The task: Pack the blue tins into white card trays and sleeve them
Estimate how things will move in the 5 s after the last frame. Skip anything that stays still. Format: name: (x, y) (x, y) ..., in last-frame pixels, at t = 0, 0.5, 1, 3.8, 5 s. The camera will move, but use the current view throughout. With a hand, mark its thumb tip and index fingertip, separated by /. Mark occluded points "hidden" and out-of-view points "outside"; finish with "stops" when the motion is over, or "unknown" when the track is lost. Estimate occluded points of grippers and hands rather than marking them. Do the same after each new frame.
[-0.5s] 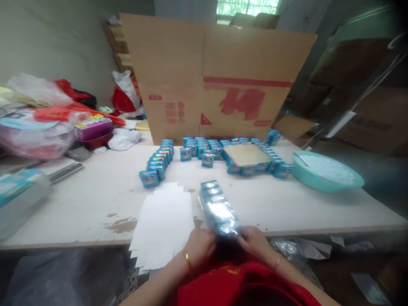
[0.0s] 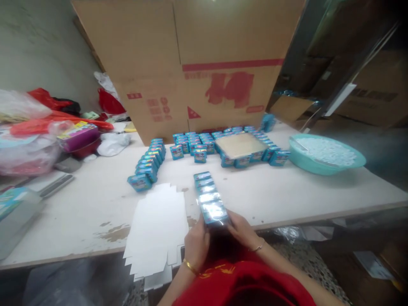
card tray filled with blue tins: (211, 201) (213, 194) (214, 193) hidden hidden
clear plastic sleeve: (212, 203) (214, 196) (215, 195) hidden hidden
left hand: (205, 230)/(204, 212) (209, 222)/(206, 212) (212, 233)/(216, 229) outside (160, 255)/(157, 261)
right hand: (225, 221)/(219, 209) (228, 216)/(223, 207) (235, 218)/(236, 209) (118, 285)/(115, 284) (173, 267)/(173, 245)

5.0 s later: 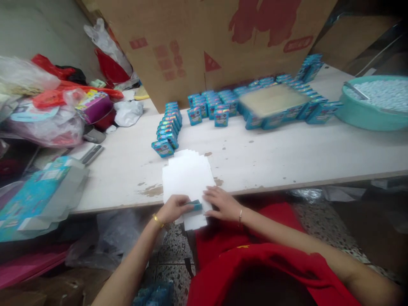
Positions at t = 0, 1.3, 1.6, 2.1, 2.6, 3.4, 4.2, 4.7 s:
white and blue folding card tray: (188, 185) (259, 156) (263, 162) (262, 166) (265, 164) (271, 156) (266, 150) (261, 150)
left hand: (194, 206)/(192, 211) (261, 175)/(263, 174) (233, 188)/(232, 170) (245, 198)/(256, 184) (253, 182)/(255, 184) (275, 194)/(271, 182) (260, 174)/(264, 166) (246, 176)/(238, 159)
right hand: (207, 216)/(203, 200) (279, 182)/(270, 171) (292, 186)/(283, 182) (293, 187)/(285, 185) (286, 187)/(274, 186) (290, 186)/(278, 177) (277, 182)/(269, 172) (276, 179)/(267, 171)

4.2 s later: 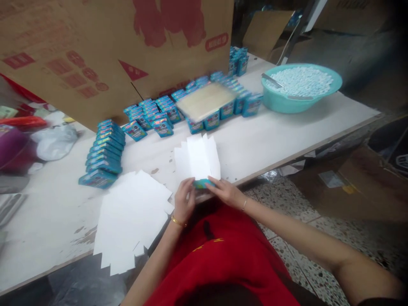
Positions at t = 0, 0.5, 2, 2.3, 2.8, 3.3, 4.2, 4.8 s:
white and blue folding card tray: (198, 162) (196, 162) (201, 162) (200, 162) (202, 164) (204, 165) (187, 151) (184, 140)
left hand: (194, 191)/(196, 182) (188, 193)/(176, 178) (197, 188)/(195, 187) (193, 186)/(194, 188) (197, 186)/(193, 190) (197, 186)/(196, 185) (199, 192)/(201, 189) (203, 193)/(203, 190)
right hand: (217, 190)/(206, 185) (216, 187)/(204, 183) (218, 187)/(206, 181) (214, 193)/(204, 184) (212, 194)/(202, 187) (216, 190)/(228, 172) (207, 188)/(206, 198) (206, 191)/(211, 198)

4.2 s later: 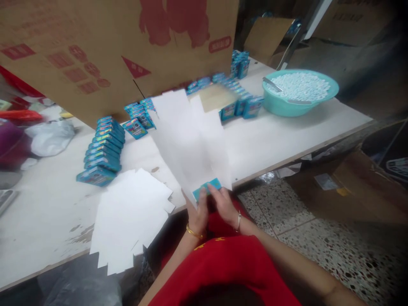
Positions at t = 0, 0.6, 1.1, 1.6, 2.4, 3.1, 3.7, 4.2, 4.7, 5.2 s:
white and blue folding card tray: (191, 149) (189, 138) (194, 162) (206, 164) (199, 169) (213, 172) (212, 171) (211, 172) (209, 173) (209, 167)
left hand: (203, 189)/(204, 187) (206, 191)/(205, 188) (204, 198)/(176, 179) (204, 171)/(202, 177) (200, 183)/(198, 183) (217, 173)/(221, 170) (210, 197)/(219, 191) (212, 200)/(218, 189) (205, 196)/(203, 195) (211, 187)/(207, 172)
right hand: (210, 186)/(209, 196) (210, 188)/(214, 196) (226, 175)/(220, 166) (224, 163)/(222, 152) (217, 176)/(218, 177) (233, 172)/(220, 164) (223, 193)/(227, 192) (221, 189)/(221, 189) (224, 191)/(215, 188) (223, 190)/(214, 187)

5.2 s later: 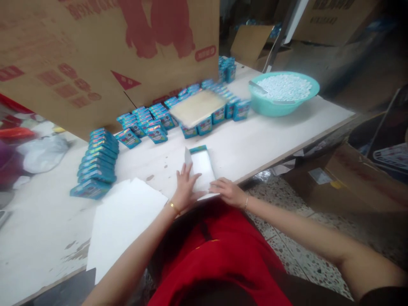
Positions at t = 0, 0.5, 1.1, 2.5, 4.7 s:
stack of clear plastic sleeves: (198, 108) (198, 108) (198, 108) (198, 108) (269, 139)
left hand: (205, 191)/(201, 177) (204, 185)/(185, 173) (200, 185)/(187, 171) (196, 182)/(196, 182) (195, 142)/(192, 122)
right hand: (218, 194)/(209, 191) (211, 183)/(209, 174) (211, 189)/(208, 192) (215, 176)/(214, 179) (285, 135)/(293, 131)

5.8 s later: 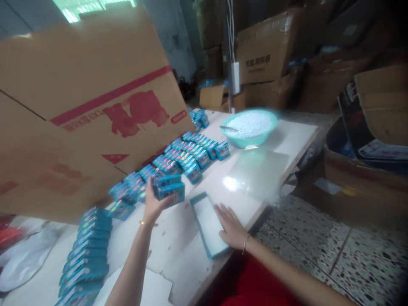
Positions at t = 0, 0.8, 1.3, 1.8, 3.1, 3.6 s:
white and blue folding card tray: (209, 224) (211, 229) (205, 227) (206, 225) (201, 222) (202, 221)
bunch of blue tins: (169, 188) (204, 210) (197, 206) stops
bunch of blue tins: (192, 171) (192, 171) (192, 171) (192, 171) (192, 168) (173, 182)
left hand: (176, 194)/(154, 176) (204, 225)/(199, 192) (201, 218)/(202, 201) (205, 213)/(199, 188) (199, 177)/(192, 158) (179, 186)/(160, 170)
right hand: (225, 232)/(215, 207) (225, 229)/(213, 206) (223, 232)/(213, 210) (221, 231)/(212, 209) (220, 230)/(211, 207) (216, 225)/(211, 208)

